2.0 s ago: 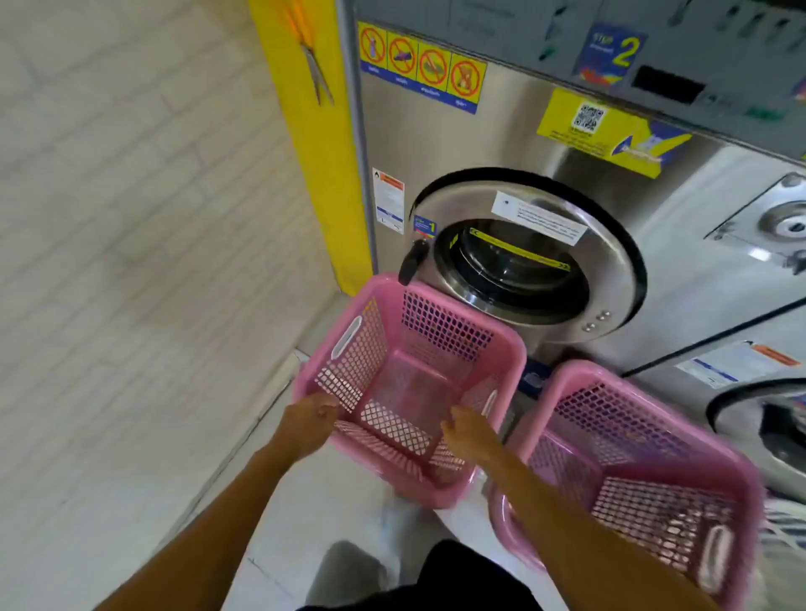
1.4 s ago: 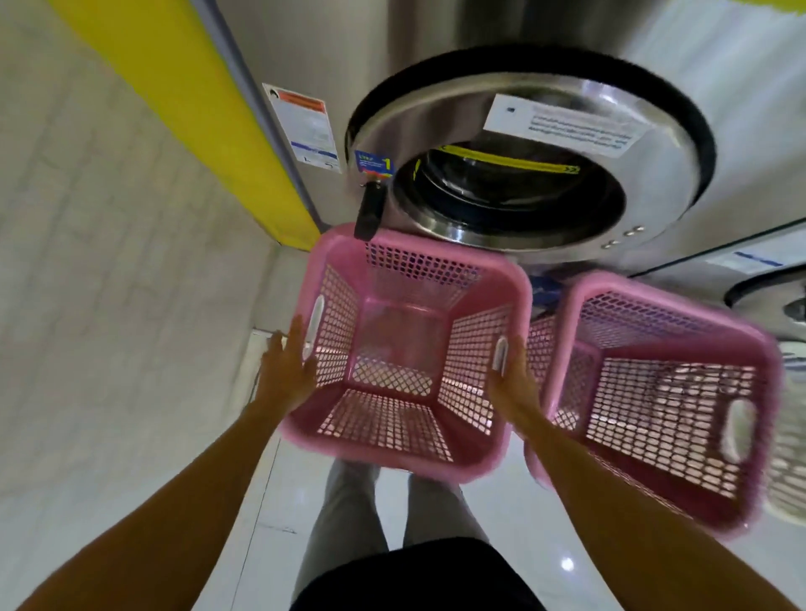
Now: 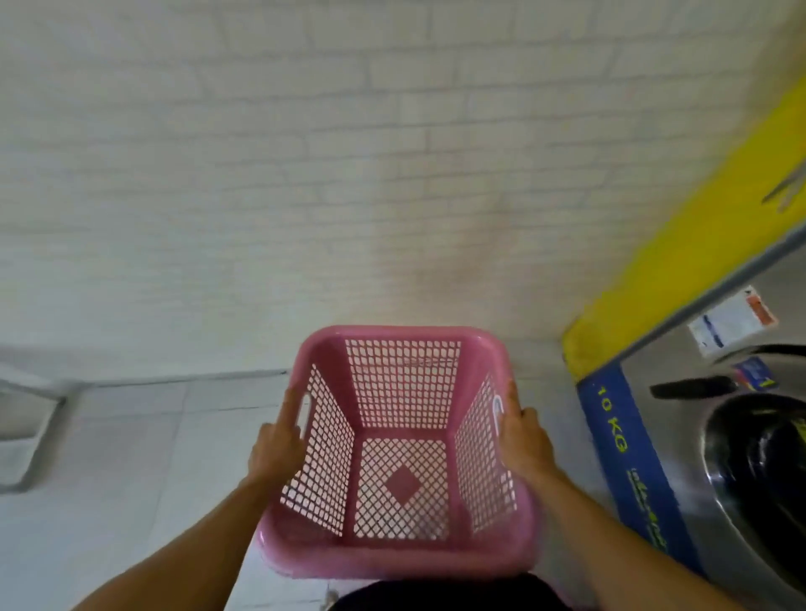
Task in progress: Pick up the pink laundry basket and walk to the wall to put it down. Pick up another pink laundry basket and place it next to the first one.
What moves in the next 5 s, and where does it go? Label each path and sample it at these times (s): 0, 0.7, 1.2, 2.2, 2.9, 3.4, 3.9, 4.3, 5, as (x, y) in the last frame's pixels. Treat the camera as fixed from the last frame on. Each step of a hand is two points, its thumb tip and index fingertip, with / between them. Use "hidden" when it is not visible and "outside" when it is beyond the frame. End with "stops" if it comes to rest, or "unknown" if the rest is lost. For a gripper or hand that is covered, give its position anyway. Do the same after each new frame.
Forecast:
pink rectangular laundry basket: (403, 454) (123, 544) outside (2, 432) (58, 416) (53, 423) stops
left hand: (301, 437)/(299, 379) outside outside outside outside outside outside outside/(45, 606) outside
right hand: (503, 416)/(515, 378) (215, 434)/(208, 388) (85, 408)/(74, 367) (65, 393)/(80, 362) (98, 411)/(110, 378) (16, 426)/(48, 415) outside/(37, 482) outside outside

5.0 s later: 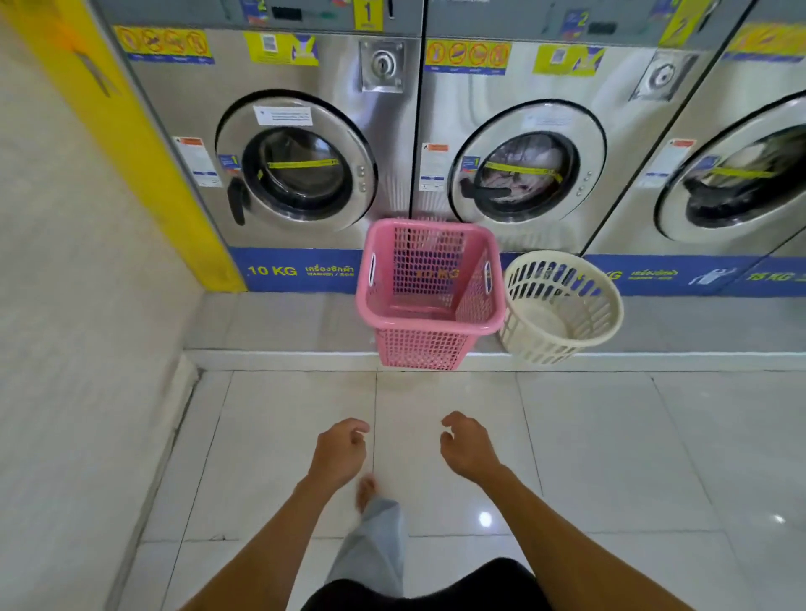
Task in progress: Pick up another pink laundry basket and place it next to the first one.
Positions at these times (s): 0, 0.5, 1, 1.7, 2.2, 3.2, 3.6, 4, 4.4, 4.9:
pink rectangular laundry basket: (429, 292) (429, 292) (429, 292) (431, 286) (419, 290) (339, 478) (223, 556) outside outside outside
left hand: (355, 438)/(369, 432) (363, 332)/(373, 331) (374, 268)/(380, 269) (378, 270)/(371, 243) (354, 290)/(334, 257) outside outside outside outside outside
right hand: (445, 441)/(445, 429) (471, 337)/(472, 333) (475, 275)/(479, 275) (488, 272)/(499, 247) (466, 239)/(461, 220) (315, 363)/(278, 343) (186, 440)/(134, 426) (81, 502)/(18, 498) (28, 561)/outside (60, 572)/(54, 551)

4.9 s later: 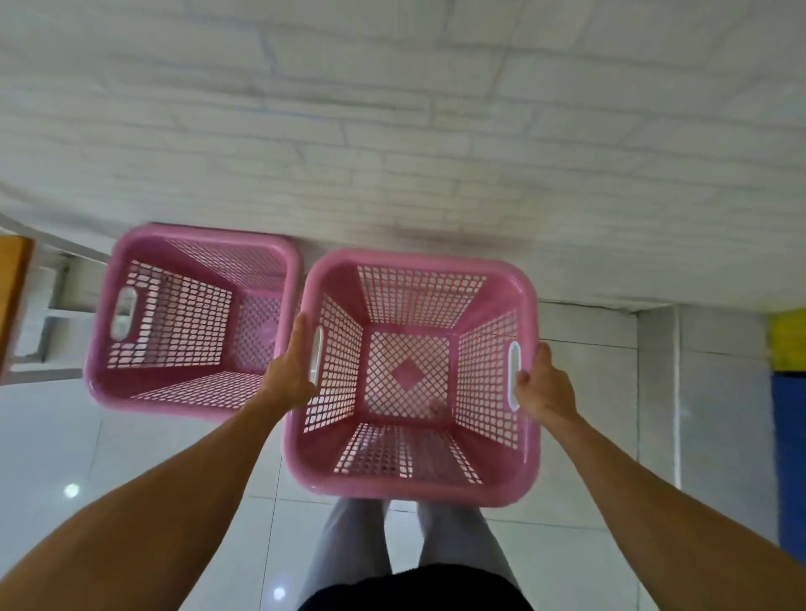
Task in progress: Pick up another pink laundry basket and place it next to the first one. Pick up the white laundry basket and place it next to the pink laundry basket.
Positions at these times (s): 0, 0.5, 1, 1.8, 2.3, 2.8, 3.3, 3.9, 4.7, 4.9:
pink rectangular laundry basket: (412, 375) (399, 345) (397, 341) (380, 323) stops
left hand: (306, 391)/(299, 312) (309, 359)/(301, 305) (304, 347)/(303, 310) (428, 451)/(442, 418) (582, 569)/(599, 531) outside outside outside outside outside
right hand: (526, 372)/(539, 351) (482, 346)/(492, 341) (481, 345)/(490, 337) (555, 443)/(551, 435) outside outside outside outside outside outside

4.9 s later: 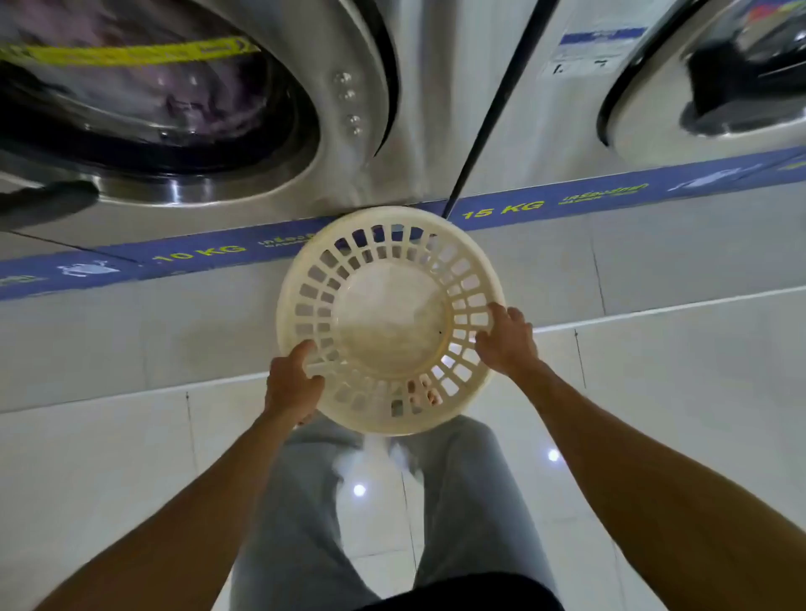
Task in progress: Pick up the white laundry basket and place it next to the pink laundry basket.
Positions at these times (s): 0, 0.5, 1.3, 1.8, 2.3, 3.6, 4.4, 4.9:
round white laundry basket: (390, 321) (387, 343) (295, 461) outside outside outside outside outside
left hand: (319, 373)/(313, 342) (286, 374)/(270, 323) outside outside outside outside outside outside
right hand: (479, 335)/(489, 308) (486, 341)/(484, 300) (396, 431)/(355, 359) outside outside outside outside outside

